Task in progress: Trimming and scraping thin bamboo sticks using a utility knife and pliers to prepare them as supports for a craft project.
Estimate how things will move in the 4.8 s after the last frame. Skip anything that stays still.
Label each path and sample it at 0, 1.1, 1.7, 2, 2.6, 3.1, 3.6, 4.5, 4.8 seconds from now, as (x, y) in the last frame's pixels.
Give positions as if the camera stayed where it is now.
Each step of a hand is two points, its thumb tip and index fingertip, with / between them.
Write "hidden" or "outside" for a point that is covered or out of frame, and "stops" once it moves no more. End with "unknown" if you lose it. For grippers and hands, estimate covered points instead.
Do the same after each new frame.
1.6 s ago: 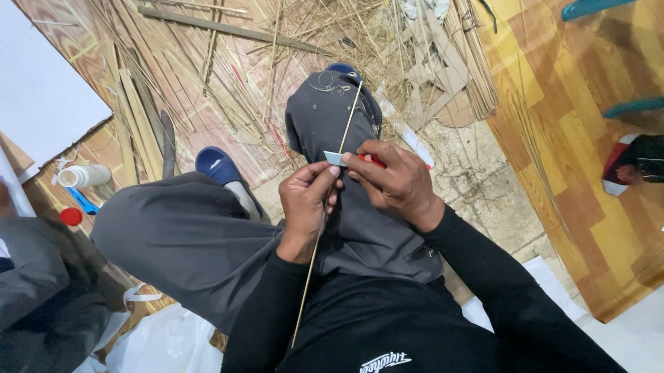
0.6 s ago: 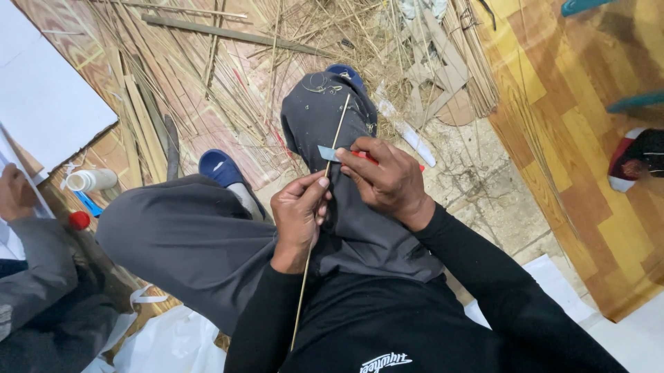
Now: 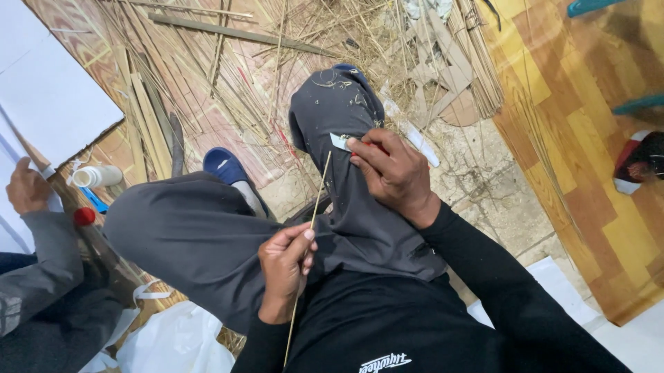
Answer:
thin bamboo stick: (300, 278) (300, 277) (317, 215) (305, 252) (317, 199) (300, 254) (314, 220) stops
red utility knife: (376, 149) (368, 150) (367, 149) (369, 140) (366, 144) (365, 139) (365, 149) (361, 156) (365, 140)
left hand: (311, 230)/(311, 221) (310, 229)/(307, 218) (328, 168)/(327, 160) (316, 203)/(316, 194) (327, 150)/(326, 143) (310, 206)/(313, 198) (324, 173)/(324, 166) (317, 177)/(318, 172) (321, 174)/(322, 166)
right hand: (354, 157)/(350, 143) (349, 157)/(343, 144) (344, 156)/(337, 145) (348, 148)/(344, 134) (343, 153)/(337, 140) (345, 146)/(339, 131) (344, 157)/(335, 146) (341, 163)/(333, 151) (343, 148)/(338, 135)

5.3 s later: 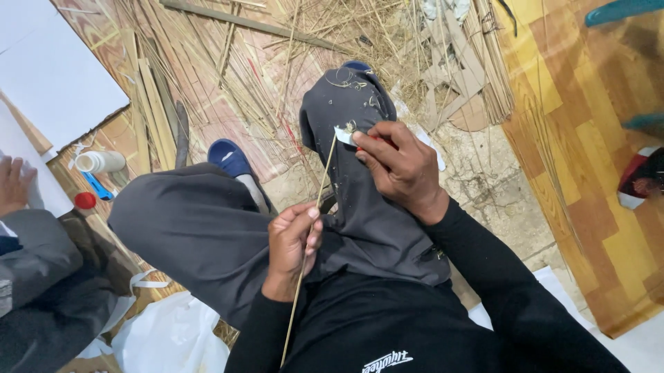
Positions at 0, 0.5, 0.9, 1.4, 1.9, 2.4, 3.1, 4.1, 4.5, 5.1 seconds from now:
thin bamboo stick: (303, 263) (312, 243) (324, 245) (328, 245) (327, 245) (329, 248) (330, 245) (322, 228) (321, 223) (312, 258)
red utility knife: (379, 144) (395, 128) (402, 144) (399, 147) (400, 142) (401, 143) (402, 147) (385, 147) stops
left hand: (316, 209)/(318, 200) (326, 197)/(326, 189) (335, 213)/(335, 204) (341, 212)/(340, 200) (341, 211)/(342, 199) (340, 216)/(345, 207) (360, 170)/(362, 165) (337, 177)/(338, 175) (334, 176)/(337, 173) (323, 216)/(325, 210)
right hand: (359, 150)/(354, 134) (383, 121)/(378, 106) (374, 135)/(365, 130) (371, 135)/(366, 135) (368, 135)/(365, 128) (371, 141)/(370, 135) (367, 147)/(370, 143) (365, 154)/(356, 139) stops

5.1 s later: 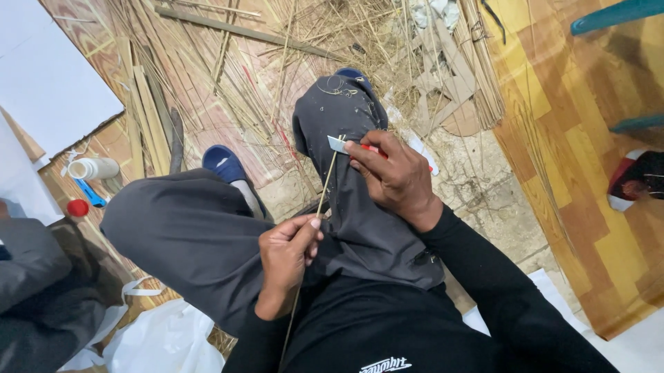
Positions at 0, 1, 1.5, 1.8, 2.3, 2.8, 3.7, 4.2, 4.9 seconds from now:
thin bamboo stick: (305, 262) (301, 263) (310, 235) (306, 245) (309, 242) (308, 253) (307, 267) (314, 230) (309, 251)
red utility knife: (373, 152) (372, 147) (374, 152) (378, 135) (373, 152) (373, 150) (380, 143) (375, 139) (375, 138)
left hand: (316, 221)/(317, 215) (312, 217)/(315, 212) (321, 189)/(324, 185) (320, 198)/(322, 194) (322, 197)/(323, 192) (318, 205)/(320, 197) (318, 214)/(320, 207) (324, 187)/(326, 182) (318, 205)/(321, 198)
right hand: (353, 159)/(345, 145) (353, 155)/(346, 141) (352, 159)/(343, 146) (358, 144)/(350, 129) (353, 157)/(341, 145) (353, 155)/(342, 142) (357, 153)/(348, 140) (353, 147)/(341, 134) (354, 145)/(343, 134)

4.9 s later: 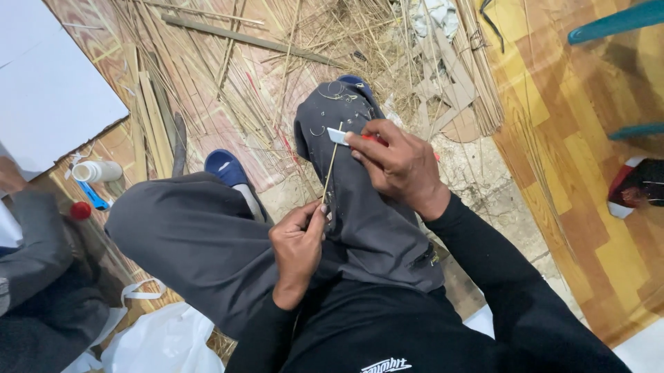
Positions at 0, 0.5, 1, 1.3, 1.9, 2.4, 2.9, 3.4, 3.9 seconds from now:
thin bamboo stick: (310, 253) (305, 263) (313, 239) (306, 257) (310, 251) (302, 257) (288, 251) (265, 198) (246, 132)
red utility knife: (376, 142) (380, 137) (379, 138) (381, 130) (375, 142) (378, 151) (341, 129) (298, 68) (275, 37)
left hand: (319, 207)/(322, 200) (315, 214)/(316, 206) (323, 191)/(328, 188) (315, 210)/(320, 206) (320, 203)/(326, 201) (305, 219)/(315, 216) (302, 205)/(305, 198) (268, 158)/(273, 153) (241, 76)/(246, 74)
right hand: (355, 149)/(344, 138) (357, 144)/(348, 133) (359, 146)/(347, 133) (361, 137)/(353, 122) (354, 149)/(344, 137) (348, 134)/(340, 128) (309, 121)/(311, 130) (254, 71)/(257, 59) (236, 36)/(237, 34)

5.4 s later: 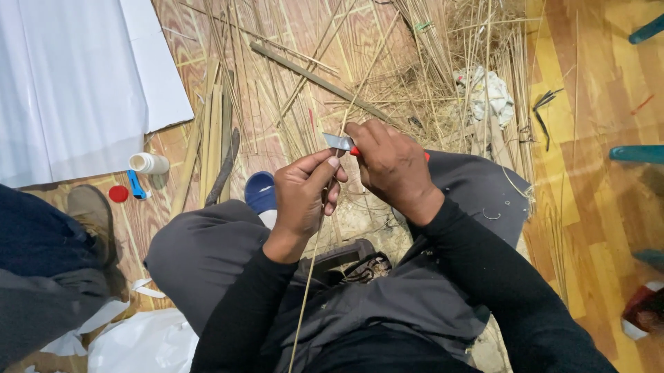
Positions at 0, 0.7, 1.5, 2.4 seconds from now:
thin bamboo stick: (327, 186) (365, 283) (357, 287) (347, 277)
red utility knife: (371, 150) (456, 224) (456, 220) (475, 210)
left hand: (335, 161)/(341, 150) (413, 217)/(411, 220) (405, 220)/(407, 224) (392, 211)/(394, 212)
right hand: (356, 145)/(350, 129) (432, 227)/(431, 210) (429, 219)/(429, 205) (461, 198)/(460, 182)

